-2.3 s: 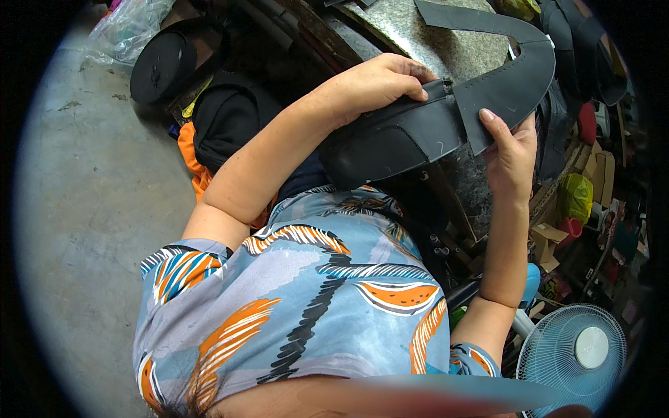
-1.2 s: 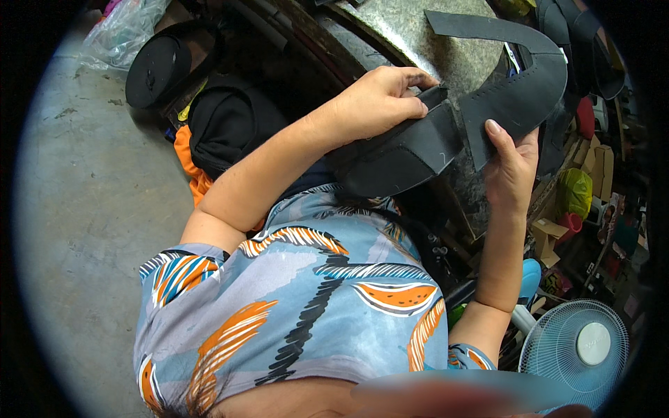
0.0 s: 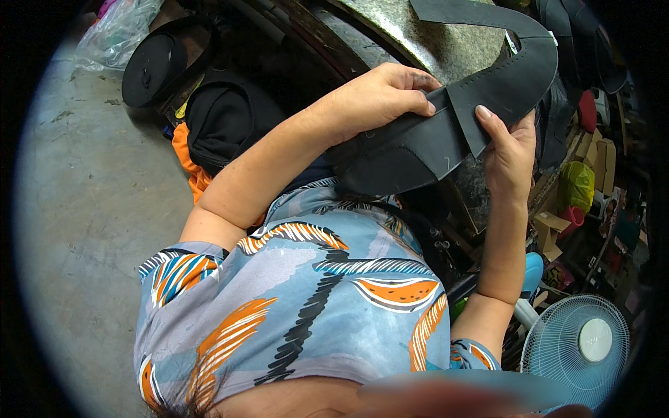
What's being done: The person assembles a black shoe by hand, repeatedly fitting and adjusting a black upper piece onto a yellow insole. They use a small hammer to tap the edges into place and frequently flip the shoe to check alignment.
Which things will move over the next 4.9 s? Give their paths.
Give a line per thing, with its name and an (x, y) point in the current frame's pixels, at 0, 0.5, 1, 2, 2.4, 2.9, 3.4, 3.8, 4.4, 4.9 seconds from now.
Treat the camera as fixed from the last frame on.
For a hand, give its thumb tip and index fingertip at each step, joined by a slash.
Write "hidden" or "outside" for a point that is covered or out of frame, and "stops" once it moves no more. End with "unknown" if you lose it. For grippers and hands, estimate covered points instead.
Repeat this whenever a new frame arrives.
black padded shoe heel piece: (399, 152) (399, 150) (396, 148) (393, 150) (389, 150) (392, 153) (377, 208) (389, 198) (390, 82) (479, 56)
U-shaped black upper with yellow lining: (517, 75) (517, 77) (515, 70) (495, 81) (501, 83) (503, 78) (509, 184) (550, 204) (584, 176) (558, 125)
left hand: (434, 110)/(442, 99) (433, 110)/(442, 100) (454, 95)/(447, 100) (454, 92)/(446, 97) (456, 109)/(447, 92) (448, 85)/(449, 97) (447, 189)/(446, 182) (432, 200)/(444, 173) (329, 67)/(347, 52) outside
right hand: (481, 108)/(501, 79) (480, 106)/(499, 80) (479, 101)/(498, 73) (469, 110)/(485, 83) (459, 125)/(482, 94) (461, 133)/(448, 142) (560, 106)/(487, 80) (603, 144)/(607, 96) (648, 246)/(648, 238) (636, 176)/(646, 166)

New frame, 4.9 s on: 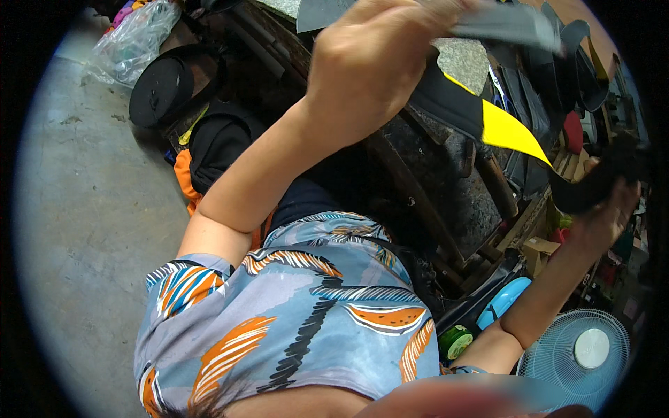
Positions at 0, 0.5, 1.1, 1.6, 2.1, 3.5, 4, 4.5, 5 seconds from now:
black padded shoe heel piece: (455, 99) (440, 94) (422, 203) (436, 108) (451, 115) (478, 175) (477, 179) (480, 180) (490, 180)
U-shaped black upper with yellow lining: (533, 152) (522, 146) (503, 139) (467, 30) (424, 30) (400, 33) (406, 37) (406, 37) (372, 49)
left hand: (428, 41)/(455, 23) (423, 73)/(438, 55) (474, 170)/(475, 129) (412, 41)/(427, 73) (402, 63)/(422, 80) (451, 149)/(460, 123) (450, 146)/(460, 127) (449, 148)/(464, 130) (454, 140)/(463, 117)
right hand: (618, 185)/(627, 173) (556, 145)/(558, 130) (523, 138)/(519, 113) (510, 170)/(532, 107) (456, 157)/(511, 118) (504, 190)/(512, 172) (498, 192)/(509, 177) (503, 193)/(511, 186) (517, 198)/(523, 192)

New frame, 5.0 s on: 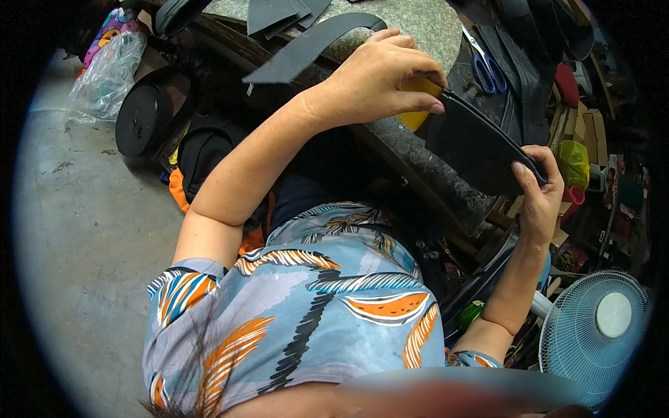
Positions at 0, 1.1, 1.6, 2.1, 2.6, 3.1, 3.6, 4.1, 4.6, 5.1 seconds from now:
black padded shoe heel piece: (481, 146) (470, 140) (474, 114) (478, 140) (469, 57) (442, 18) (416, 20) (409, 51) (413, 62) (415, 64)
U-shaped black upper with yellow lining: (326, 33) (281, 87) (268, 57) (296, 103) (417, 126) (460, 105) (454, 113) (470, 149) (454, 160) (450, 167)
left hand: (433, 110)/(438, 84) (403, 121)/(403, 103) (405, 109)/(410, 99) (412, 124)/(409, 112) (432, 79)/(432, 76) (435, 40)/(439, 45) (424, 52)/(427, 57) (425, 105)/(424, 96) (410, 91)/(416, 102) (418, 97)/(420, 107)
right hand: (514, 162)/(519, 155) (506, 154)/(516, 139) (506, 150)/(524, 137) (517, 131)/(518, 116) (506, 46)/(515, 7) (343, 175)/(306, 169) (369, 148)/(354, 131) (488, 117)/(485, 108) (473, 122)/(479, 104) (450, 128)/(449, 112)

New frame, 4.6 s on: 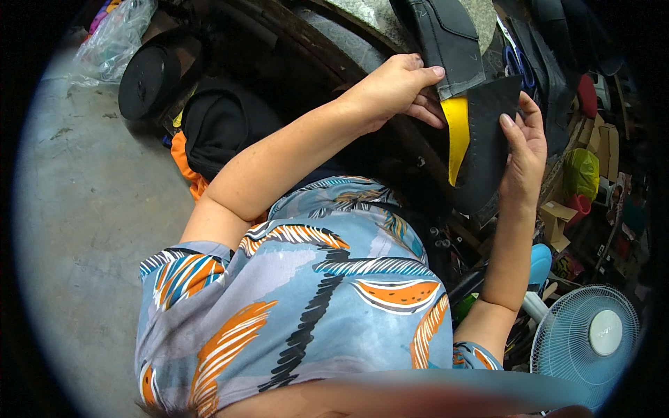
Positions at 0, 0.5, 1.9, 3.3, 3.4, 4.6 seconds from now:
black padded shoe heel piece: (447, 42) (450, 44) (454, 45) (457, 54) (457, 54) (449, 57)
U-shaped black upper with yellow lining: (479, 148) (474, 155) (464, 158) (458, 169) (458, 169) (441, 172)
left hand: (442, 70)/(445, 83) (451, 78)/(449, 88) (451, 114)/(449, 87) (450, 117)/(450, 92) (450, 117)/(450, 93) (450, 118)/(448, 106)
right hand: (503, 113)/(510, 96) (479, 114)/(478, 99) (501, 103)/(496, 77) (485, 120)/(478, 135) (484, 120)/(477, 135) (468, 126)/(470, 148)

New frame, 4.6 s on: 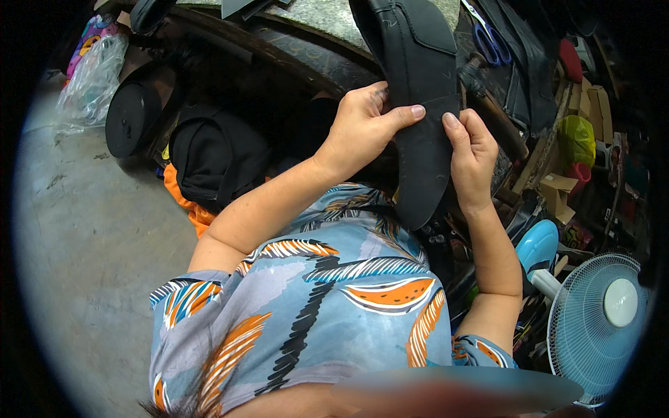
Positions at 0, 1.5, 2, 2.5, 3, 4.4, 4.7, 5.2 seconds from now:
black padded shoe heel piece: (413, 47) (442, 104) (433, 108) (456, 105) (458, 117) (462, 104) (416, 92) (314, 1)
U-shaped black upper with yellow lining: (423, 167) (259, 94) (257, 96) (253, 78) (250, 89) (369, 10) outside (458, 31)
left hand: (422, 111)/(421, 99) (399, 91)/(400, 71) (397, 88)/(388, 64) (385, 82)/(378, 62) (377, 87)/(377, 67) (393, 114)/(383, 103) (408, 35)/outside (384, 57)/(376, 42)
right hand: (444, 116)/(451, 137) (447, 116)/(466, 65) (442, 98)/(447, 68) (484, 136)/(497, 90) (490, 123)/(498, 108) (498, 132)/(500, 122) (468, 149)/(469, 115) (497, 121)/(502, 99)

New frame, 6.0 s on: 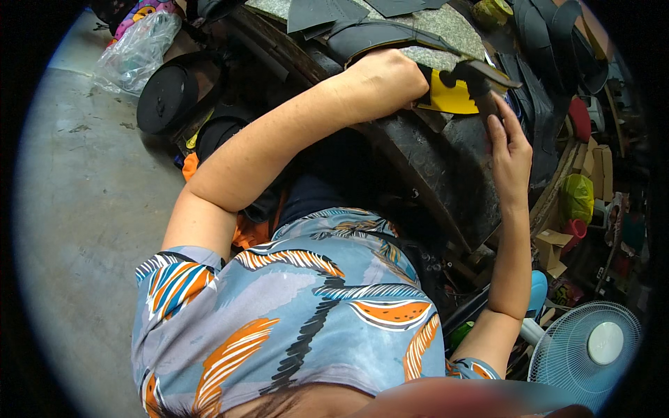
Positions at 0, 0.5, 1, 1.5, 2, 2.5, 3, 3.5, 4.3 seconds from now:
black padded shoe heel piece: (371, 40) (397, 83) (401, 87) (399, 87) (409, 91) (354, 50) (351, 47) (351, 47) (356, 44)
U-shaped black upper with yellow lining: (455, 92) (463, 89) (466, 61) (464, 60) (467, 72) (471, 83) (468, 82) (470, 79) (466, 71)
small claw hammer: (481, 89) (463, 76) (456, 76) (457, 69) (471, 92) (468, 121) (456, 118) (454, 111) (461, 103)
left hand: (411, 94)/(416, 81) (417, 52)/(434, 34) (401, 76)/(414, 32) (398, 75)/(412, 31) (393, 96)/(414, 70) (403, 89)/(412, 78) (414, 73)/(417, 62) (411, 74)/(416, 60) (420, 49)/(426, 38)
right hand: (490, 116)/(494, 95) (472, 101)/(476, 84) (475, 98)/(481, 75) (473, 88)/(478, 66) (484, 120)/(488, 99) (479, 153)/(487, 129) (462, 148)/(469, 124) (463, 142)/(469, 116) (477, 130)/(481, 105)

